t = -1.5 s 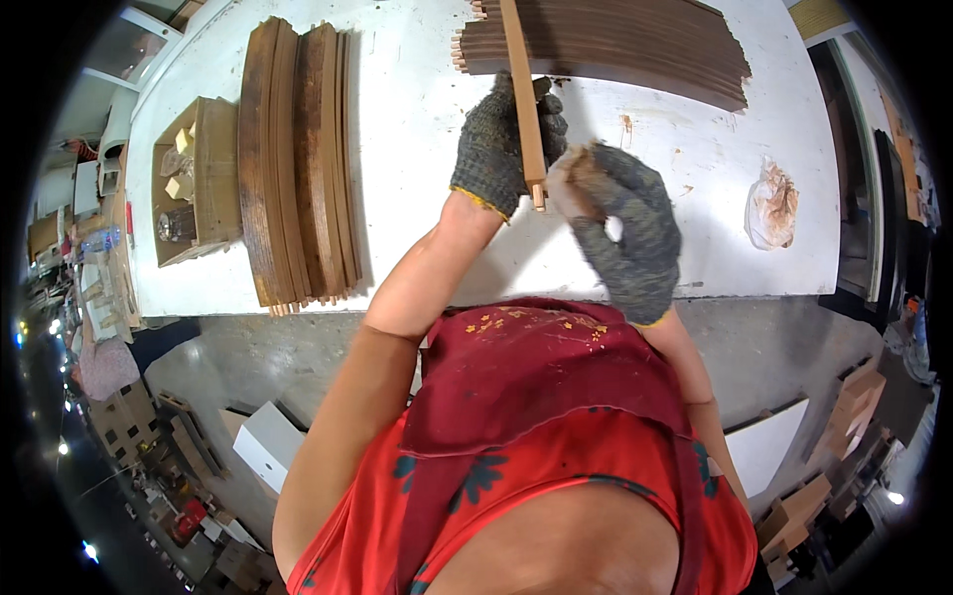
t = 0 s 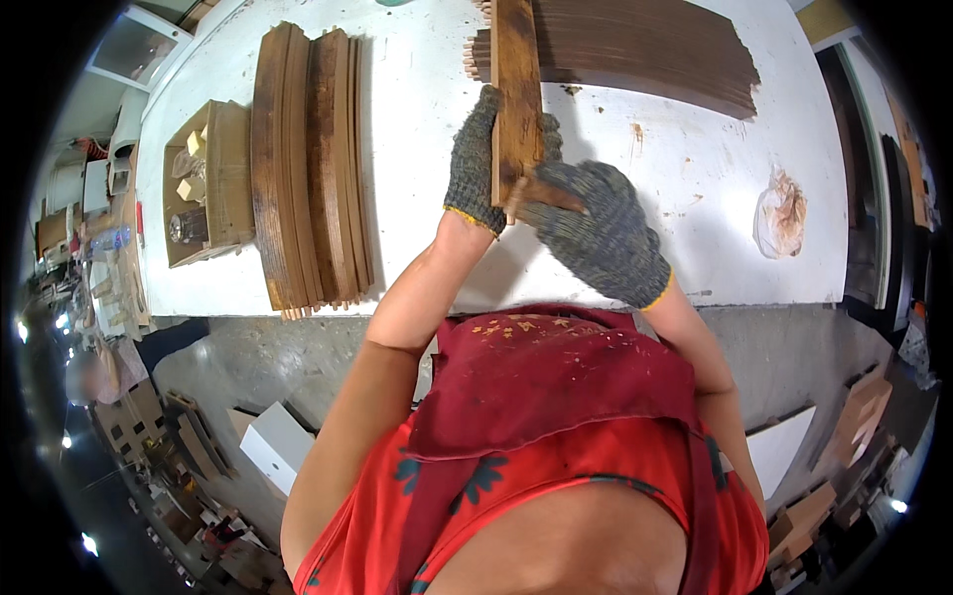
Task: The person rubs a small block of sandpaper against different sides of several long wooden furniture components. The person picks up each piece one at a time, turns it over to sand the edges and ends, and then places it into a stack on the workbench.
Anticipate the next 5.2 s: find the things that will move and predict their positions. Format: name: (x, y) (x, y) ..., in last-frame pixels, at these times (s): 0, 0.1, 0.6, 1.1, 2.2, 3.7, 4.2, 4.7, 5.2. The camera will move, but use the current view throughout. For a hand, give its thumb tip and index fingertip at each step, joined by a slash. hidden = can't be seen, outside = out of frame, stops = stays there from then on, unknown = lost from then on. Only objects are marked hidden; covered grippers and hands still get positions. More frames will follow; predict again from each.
brown wooden slat with dowel ends: (517, 86) (515, 89) (516, 117) (498, 199) (294, 152) hidden hidden hidden hidden
small sandpaper block: (545, 196) (584, 202) (498, 176) (590, 37) (628, 175) (813, 154) (783, 56) (809, 74) (837, 209)
brown wooden slat with dowel ends: hidden hidden hidden hidden hidden (666, 69) (626, 39) (637, 45) (630, 33)
left hand: (488, 103)/(529, 103) (483, 102)/(531, 105) (477, 186)/(510, 180) (448, 316)/(463, 298) (354, 228)/(324, 210) (696, 93)/(703, 61) (632, 68)/(624, 9) (647, 81)/(647, 18) (663, 103)/outside
right hand: (555, 223)/(524, 208) (587, 223)/(559, 204) (504, 210)/(476, 193) (582, 28)/(590, 26) (626, 180)/(626, 157) (822, 177)/(820, 146) (757, 82)/(815, 64) (803, 97)/(830, 58) (828, 256)/(846, 199)

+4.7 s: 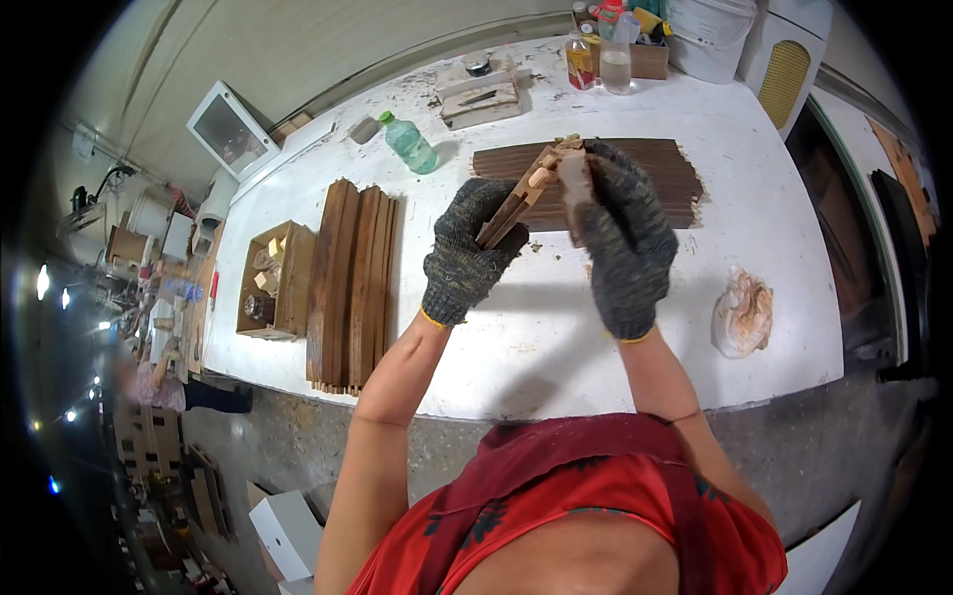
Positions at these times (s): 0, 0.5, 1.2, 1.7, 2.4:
small sandpaper block: (575, 184) (570, 270) (534, 184) (528, 177) (576, 184)
brown wooden slat with dowel ends: (509, 211) (497, 206) (474, 218) (465, 227) (476, 223)
left hand: (522, 234)/(512, 190) (525, 246)/(493, 175) (507, 262)/(462, 167) (504, 248)/(481, 201) (512, 239)/(494, 190)
right hand: (577, 204)/(593, 157) (578, 306)/(580, 259) (533, 214)/(549, 160) (527, 207)/(543, 152) (564, 212)/(581, 157)

